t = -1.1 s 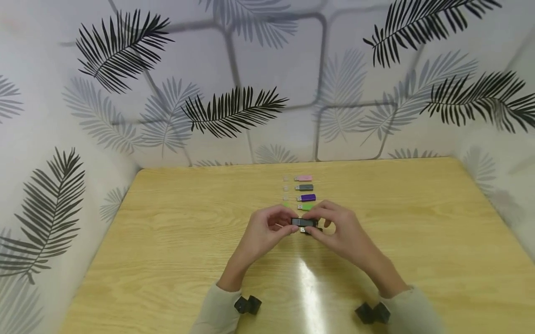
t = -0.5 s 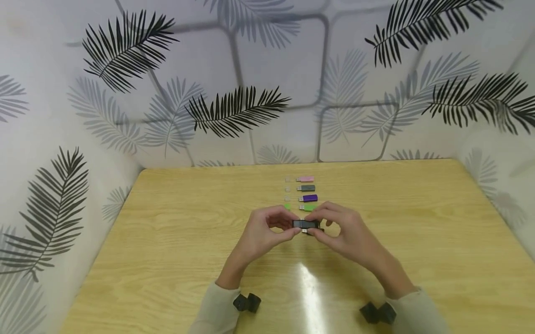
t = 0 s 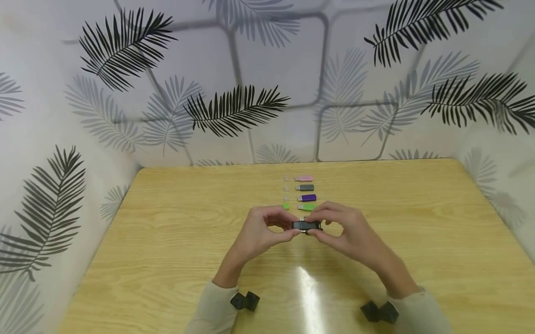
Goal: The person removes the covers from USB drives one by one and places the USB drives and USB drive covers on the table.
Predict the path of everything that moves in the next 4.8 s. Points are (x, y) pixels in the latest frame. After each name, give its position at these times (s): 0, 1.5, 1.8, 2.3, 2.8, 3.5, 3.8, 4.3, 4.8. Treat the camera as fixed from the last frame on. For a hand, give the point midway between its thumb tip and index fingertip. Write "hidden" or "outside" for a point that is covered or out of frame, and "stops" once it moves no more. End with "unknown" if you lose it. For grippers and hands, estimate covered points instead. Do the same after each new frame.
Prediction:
black USB drive: (308, 225) (318, 222) (340, 212) (335, 214) (327, 222) (318, 235) (316, 239) (315, 244) (313, 246)
black USB drive cover: (296, 225) hidden (264, 210) (274, 218) (282, 229) (286, 240) stops
right hand: (306, 224) (320, 220) (339, 212) (333, 213) (324, 221) (316, 232) (315, 235) (313, 240) (311, 242)

